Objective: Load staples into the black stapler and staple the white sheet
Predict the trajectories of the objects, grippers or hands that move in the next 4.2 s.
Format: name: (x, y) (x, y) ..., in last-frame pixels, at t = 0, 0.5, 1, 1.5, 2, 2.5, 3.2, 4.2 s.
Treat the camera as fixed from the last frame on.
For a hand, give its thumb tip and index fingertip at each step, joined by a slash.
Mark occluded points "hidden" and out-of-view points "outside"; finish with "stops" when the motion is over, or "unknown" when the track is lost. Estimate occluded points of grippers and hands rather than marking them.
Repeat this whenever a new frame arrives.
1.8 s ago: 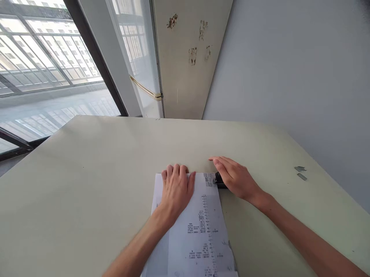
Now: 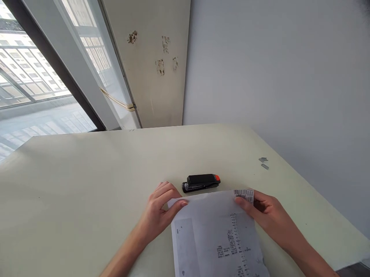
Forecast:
black stapler with orange button: (201, 182) (201, 182) (201, 182) (201, 182) (200, 182) (186, 184) (184, 185) (183, 201)
white printed sheet: (217, 239) (258, 222) (245, 187) (240, 181) stops
left hand: (184, 200)/(181, 207) (182, 197)/(184, 191) (181, 194)/(184, 194) (185, 197)/(187, 198) (181, 189)/(182, 192) (161, 174)/(165, 173) (138, 164)/(147, 170) (156, 176)/(166, 172)
right hand: (236, 197)/(236, 207) (280, 173)/(275, 174) (252, 151)/(256, 146) (227, 177)/(225, 163) (211, 171)/(200, 168) (202, 169)/(191, 170) (197, 174)/(190, 175) (186, 188)/(177, 184)

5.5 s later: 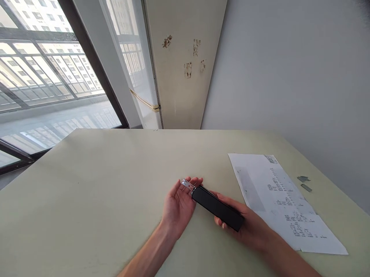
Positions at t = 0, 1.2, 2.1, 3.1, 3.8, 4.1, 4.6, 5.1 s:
black stapler with orange button: (215, 206) (220, 190) (163, 148) (165, 145) stops
strip of silver staples: hidden hidden hidden (221, 188) (263, 177) stops
left hand: (183, 179)/(189, 178) (199, 187)/(199, 179) (164, 174)/(168, 174) (188, 177)/(200, 179) (187, 175)/(195, 176) (194, 178)/(198, 180) (198, 181)/(203, 185) (196, 181)/(203, 186)
right hand: (216, 196)/(205, 191) (221, 195)/(221, 180) (162, 153)/(161, 143) (222, 194)/(219, 186) (226, 197)/(218, 191) (204, 212)/(202, 216) stops

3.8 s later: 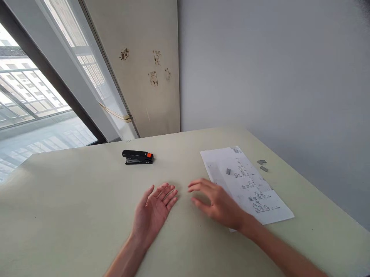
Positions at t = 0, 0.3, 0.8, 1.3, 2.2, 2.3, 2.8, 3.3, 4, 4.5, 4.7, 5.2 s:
white printed sheet: (242, 185) (242, 185) (242, 185) (242, 185) (242, 185) (242, 185) (213, 213) (153, 230) (127, 237) (127, 232) stops
strip of silver staples: (229, 172) (229, 172) (229, 172) (229, 172) (214, 183) (212, 184) (202, 191) (146, 211) (125, 213) stops
left hand: (157, 185)/(166, 184) (163, 187)/(168, 188) (169, 188)/(173, 192) (167, 189)/(174, 193) (167, 190)/(174, 193) (167, 189)/(173, 193) (203, 233)/(208, 208) (128, 260)/(138, 231) (109, 214)/(106, 199) (107, 187)/(110, 180) stops
right hand: (194, 199)/(187, 195) (177, 218)/(175, 223) (177, 219)/(175, 224) (177, 219)/(175, 225) (209, 168)/(211, 182) (208, 169)/(214, 183) (224, 164)/(229, 182) (245, 193)/(250, 212) (206, 175)/(212, 189) (204, 174)/(209, 187) stops

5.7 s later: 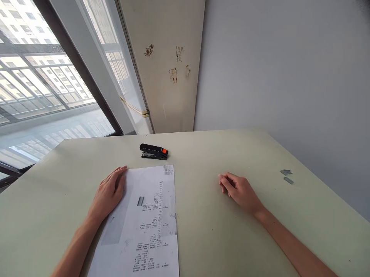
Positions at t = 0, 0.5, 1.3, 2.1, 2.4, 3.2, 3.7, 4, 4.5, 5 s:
black stapler with orange button: (154, 152) (154, 152) (154, 152) (214, 184) (226, 192) (221, 194) stops
strip of silver staples: (140, 202) (140, 202) (140, 202) (140, 202) (140, 202) (140, 202) (140, 202) (142, 199) (144, 195) (160, 193)
left hand: (125, 178)/(128, 170) (124, 177)/(127, 170) (151, 153)/(152, 142) (215, 188)/(210, 185) (227, 201)/(223, 193) (207, 199)/(205, 200) (188, 202)/(190, 204) (167, 203)/(165, 197) (145, 198)/(143, 199) (159, 196)/(162, 192)
right hand: (220, 176)/(223, 189) (220, 175)/(223, 189) (221, 175)/(225, 189) (235, 165)/(228, 174) (232, 168)/(227, 177) (222, 197)/(218, 189) (223, 204)/(220, 195) stops

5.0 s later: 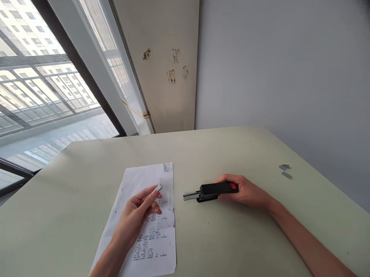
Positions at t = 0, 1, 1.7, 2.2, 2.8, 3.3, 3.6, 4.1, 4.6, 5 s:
black stapler with orange button: (217, 191) (218, 190) (218, 190) (218, 190) (218, 190) (218, 190) (218, 190) (218, 192) (214, 207) (212, 207)
strip of silver staples: (158, 189) (184, 196) (189, 196) (190, 196) (190, 196) (190, 195) (192, 195) (195, 200) hidden hidden
left hand: (156, 191)/(160, 188) (184, 200)/(186, 195) (186, 200)/(189, 195) (187, 199)/(189, 195) (186, 198)/(188, 196) (186, 198)/(188, 196) (189, 199)/(190, 195) (189, 202)/(191, 204) (200, 213)/(195, 213) (197, 210)/(193, 212)
right hand: (219, 197)/(217, 191) (219, 197)/(217, 190) (219, 197)/(216, 189) (218, 197)/(216, 189) (219, 197)/(217, 190) (219, 197)/(216, 189) (219, 198)/(216, 189) (218, 199)/(214, 190) (214, 216)/(209, 204) (212, 216)/(207, 204)

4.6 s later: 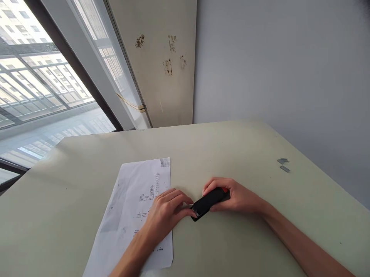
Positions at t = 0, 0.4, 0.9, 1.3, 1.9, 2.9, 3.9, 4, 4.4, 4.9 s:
black stapler with orange button: (210, 202) (209, 202) (213, 183) (212, 182) (211, 182) (213, 180) (202, 182) stops
white printed sheet: (137, 212) (137, 212) (137, 212) (143, 211) (157, 220) (179, 232) (179, 240) stops
left hand: (196, 209)/(192, 208) (194, 205)/(190, 207) (178, 191)/(177, 190) (149, 162)/(144, 159) (166, 170)/(161, 169) (180, 183)/(175, 178) (179, 187)/(176, 181) stops
right hand: (211, 211)/(206, 199) (208, 212)/(204, 200) (211, 189)/(210, 180) (210, 188)/(209, 180) (210, 187)/(210, 180) (208, 185)/(207, 178) (188, 164)/(191, 176) (189, 166)/(189, 175) stops

